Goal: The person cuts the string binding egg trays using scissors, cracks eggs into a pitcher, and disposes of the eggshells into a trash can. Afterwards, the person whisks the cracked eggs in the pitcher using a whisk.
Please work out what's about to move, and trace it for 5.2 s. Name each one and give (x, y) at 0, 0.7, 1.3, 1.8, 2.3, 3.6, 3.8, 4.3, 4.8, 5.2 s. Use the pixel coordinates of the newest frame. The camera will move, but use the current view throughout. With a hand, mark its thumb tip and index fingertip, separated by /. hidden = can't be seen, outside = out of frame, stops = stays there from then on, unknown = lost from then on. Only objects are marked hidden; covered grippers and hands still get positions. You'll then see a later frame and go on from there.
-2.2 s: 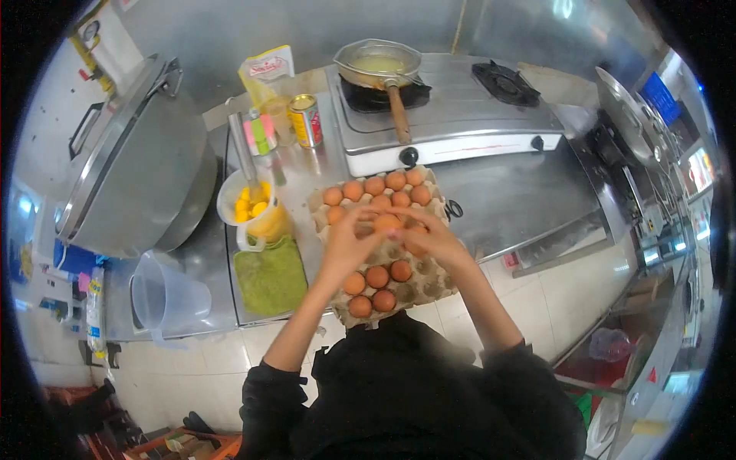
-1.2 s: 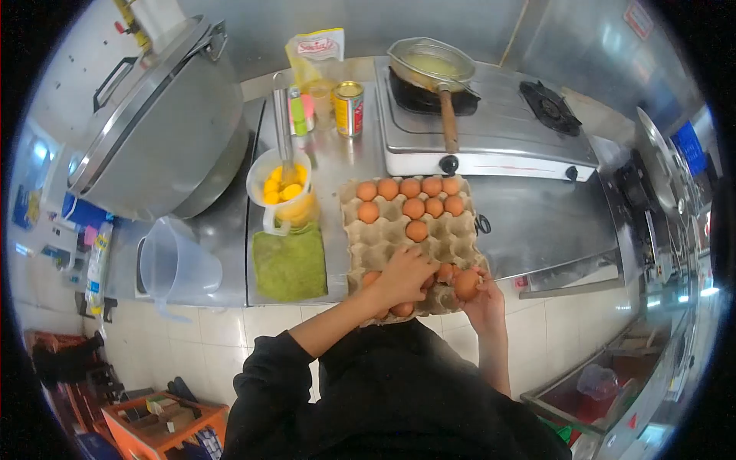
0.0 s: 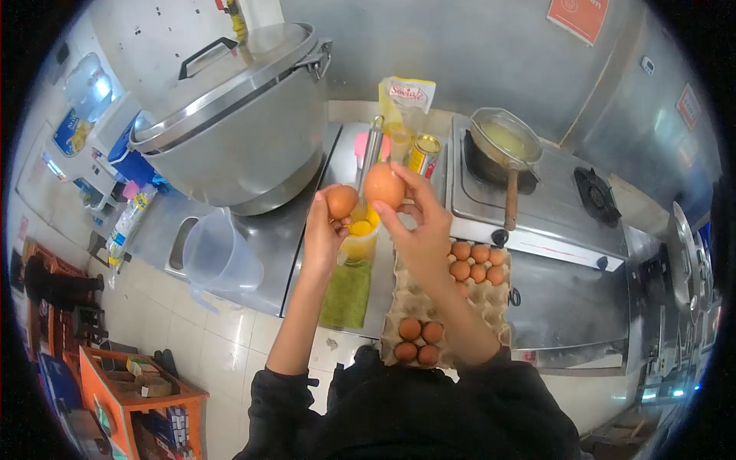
brown egg: (384, 185) (371, 196) hidden hidden hidden hidden (536, 332) (517, 348) (525, 356) (507, 340)
brown egg: (339, 200) (340, 192) (339, 188) (342, 188) (339, 187) (515, 291) (542, 303) (502, 333) stops
brown egg: (432, 332) (432, 332) (432, 332) (432, 332) (432, 332) (432, 332) (432, 332) (432, 332) (443, 321) (452, 310)
left hand: (319, 190)/(343, 186) (341, 190)/(337, 184) (342, 196)/(334, 176) (347, 197)/(342, 173) (334, 199)/(335, 168) (470, 280)/(475, 261) (447, 285)/(453, 266) (427, 327)/(442, 315) (432, 333)/(440, 329) (445, 321)/(457, 304)
right hand: (379, 201)/(394, 168) (350, 195)/(344, 176) (351, 187)/(342, 170) (353, 193)/(345, 172) (358, 198)/(345, 175) (516, 305)/(521, 289) (544, 315)/(549, 298) (510, 344)/(521, 320) (517, 344)/(521, 332) (520, 338)/(517, 324)

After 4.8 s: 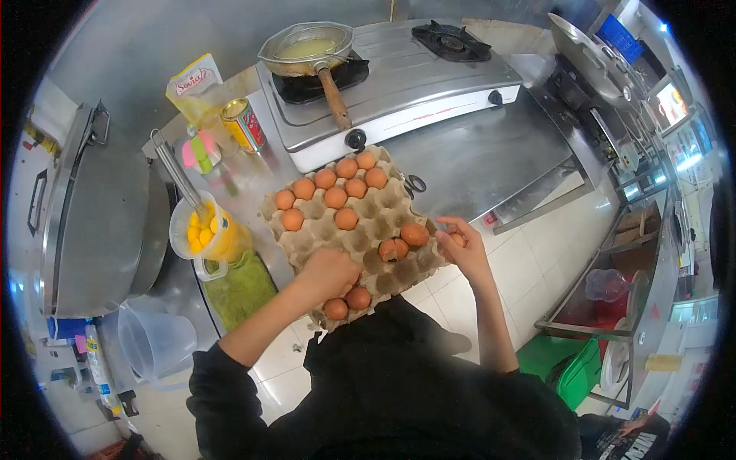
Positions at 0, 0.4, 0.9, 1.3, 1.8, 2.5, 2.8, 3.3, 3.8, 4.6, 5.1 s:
brown egg: (457, 240) (418, 240) (176, 190) (187, 207) (197, 205) (211, 202) (218, 201) (388, 260) (400, 267) (141, 218) (181, 204)
brown egg: (341, 261) (336, 248) (169, 225) (171, 230) (169, 208) (172, 212) (192, 197) (366, 260) (362, 265) stops
brown egg: (359, 298) (359, 298) (359, 298) (359, 298) (359, 298) (359, 298) (359, 298) (359, 298) (362, 302) (158, 234) (165, 221)
left hand: (344, 279)/(350, 269) (330, 267)/(336, 239) (152, 235)/(162, 215) (156, 230)/(163, 219) (165, 211)/(160, 201) (168, 223)/(155, 200) (190, 215)/(172, 195) (347, 286)/(342, 253) (361, 306)/(362, 281) (143, 241)/(150, 219) (160, 221)/(164, 214)
right hand: (438, 234)/(435, 219) (430, 230)/(419, 217) (179, 207)/(177, 172) (176, 205)/(175, 182) (168, 212)/(157, 198) (183, 208)/(163, 192) (206, 214)/(193, 185) (369, 272)/(368, 237) (412, 246)/(392, 244) (147, 238)/(131, 195) (167, 219)/(160, 204)

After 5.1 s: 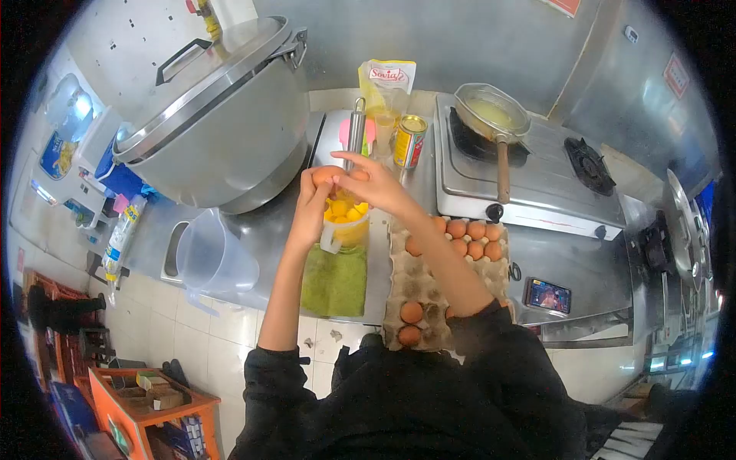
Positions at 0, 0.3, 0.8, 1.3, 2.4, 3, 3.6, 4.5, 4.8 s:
brown egg: (359, 176) (364, 166) (361, 172) (437, 229) (471, 291) (342, 166) (359, 175) (347, 172) (341, 173)
brown egg: (329, 177) (340, 164) (335, 170) (409, 210) (435, 313) stops
brown egg: (411, 312) (411, 312) (411, 312) (411, 312) (400, 260) (324, 189) (322, 183) (322, 186) (314, 185)
left hand: (328, 175)/(330, 170) (342, 169)/(335, 153) (336, 180)/(333, 156) (407, 235)/(395, 183) (404, 271)/(397, 239) (319, 181)/(331, 171) (319, 179)/(322, 171) (345, 182)/(334, 167) (337, 182)/(326, 169)
right hand: (340, 178)/(335, 160) (345, 169)/(340, 150) (349, 177)/(342, 156) (420, 230)/(418, 203) (484, 285)/(475, 269) (341, 177)/(348, 144) (364, 162)/(356, 159) (349, 185)/(346, 159) (343, 183)/(339, 156)

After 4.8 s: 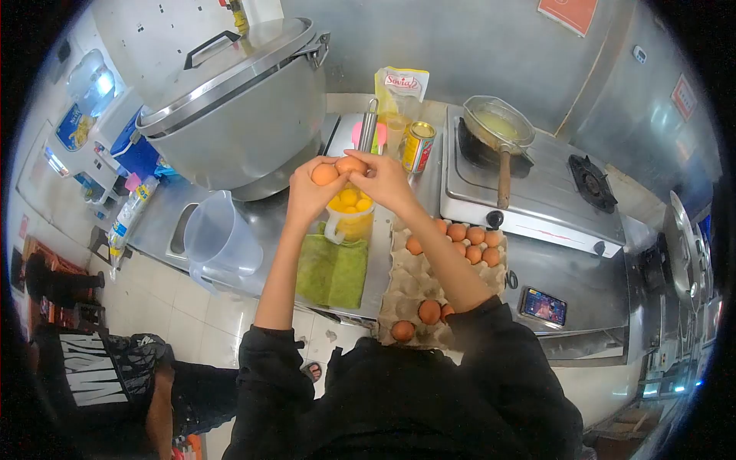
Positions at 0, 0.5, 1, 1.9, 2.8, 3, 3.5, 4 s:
brown egg: (351, 167) (349, 171) (347, 170) (441, 285) (407, 308) stops
brown egg: (324, 174) (323, 175) (314, 176) (415, 274) (369, 287) (401, 265) (440, 246) (437, 246)
left hand: (346, 173)/(337, 160) (342, 179)/(337, 164) (330, 175)/(328, 162) (432, 287)/(426, 267) (368, 284)/(369, 273) (402, 268)/(398, 252) (441, 256)/(448, 234) (377, 314)/(378, 300)
right hand: (351, 173)/(350, 149) (353, 182)/(345, 158) (358, 183)/(343, 157) (440, 301)/(442, 268) (497, 299)/(504, 287) (516, 313)/(523, 303) (506, 312)/(512, 301) (468, 286)/(474, 272)

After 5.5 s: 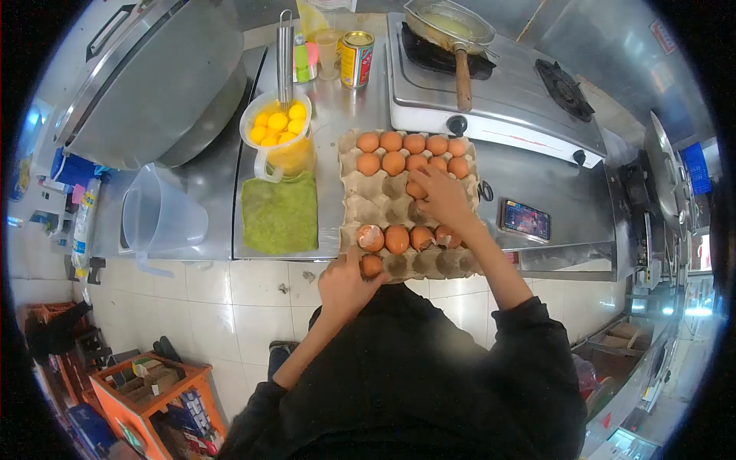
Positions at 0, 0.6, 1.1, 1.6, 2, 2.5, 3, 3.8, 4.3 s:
cracked brown eggshell: (446, 236) (446, 236) (446, 236) (446, 236) (444, 237) (445, 236) (435, 249) (420, 263) (418, 259)
brown egg: (472, 232) (472, 232) (473, 231) (452, 238) hidden hidden hidden (443, 268) hidden
brown egg: (370, 266) (354, 271) (400, 186) (393, 186) stops
brown egg: (416, 187) (369, 188) stops
left hand: (384, 274)/(357, 257) (364, 272)/(344, 261) (405, 192)/(399, 171) (381, 265)/(387, 218) (396, 261)/(403, 218) (397, 252)/(404, 220) (393, 250)/(404, 224) (400, 250)/(406, 221) (393, 256)/(403, 227)
right hand: (421, 197)/(416, 173) (377, 199)/(372, 175) (480, 231)/(483, 213) (473, 243)/(461, 219) (452, 249)/(446, 214) (453, 242)/(451, 216) (434, 259)/(438, 223) (422, 259)/(420, 229) (427, 245)/(423, 224)

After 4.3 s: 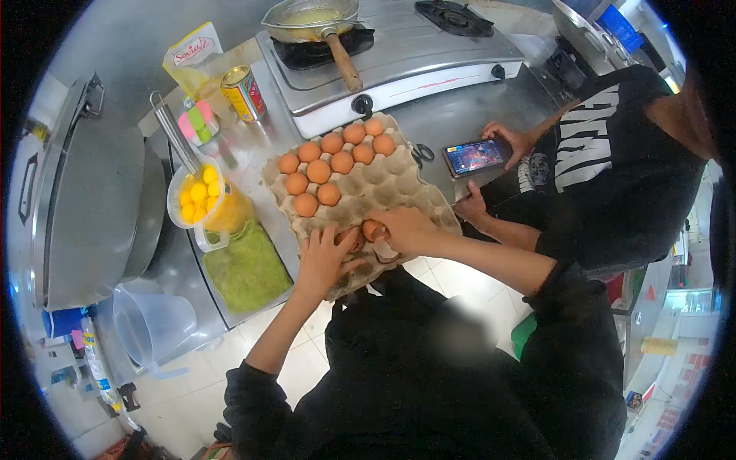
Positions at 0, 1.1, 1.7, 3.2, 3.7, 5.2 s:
cracked brown eggshell: (385, 248) (420, 231) hidden (404, 258) (401, 246) outside
brown egg: (373, 229) (401, 218) (361, 258) (385, 245) (382, 234) outside
brown egg: (350, 239) (338, 232) hidden (290, 266) hidden (539, 388)
left hand: (360, 258)/(355, 227) (346, 244)/(345, 216) (286, 240)/(280, 220) (310, 259)/(302, 255) (335, 249)/(325, 254) (541, 394)/(541, 392)
right hand: (386, 232)/(373, 214) (415, 229)/(405, 203) (388, 265)/(381, 261) (396, 250)/(377, 227) (394, 241)/(375, 218) outside

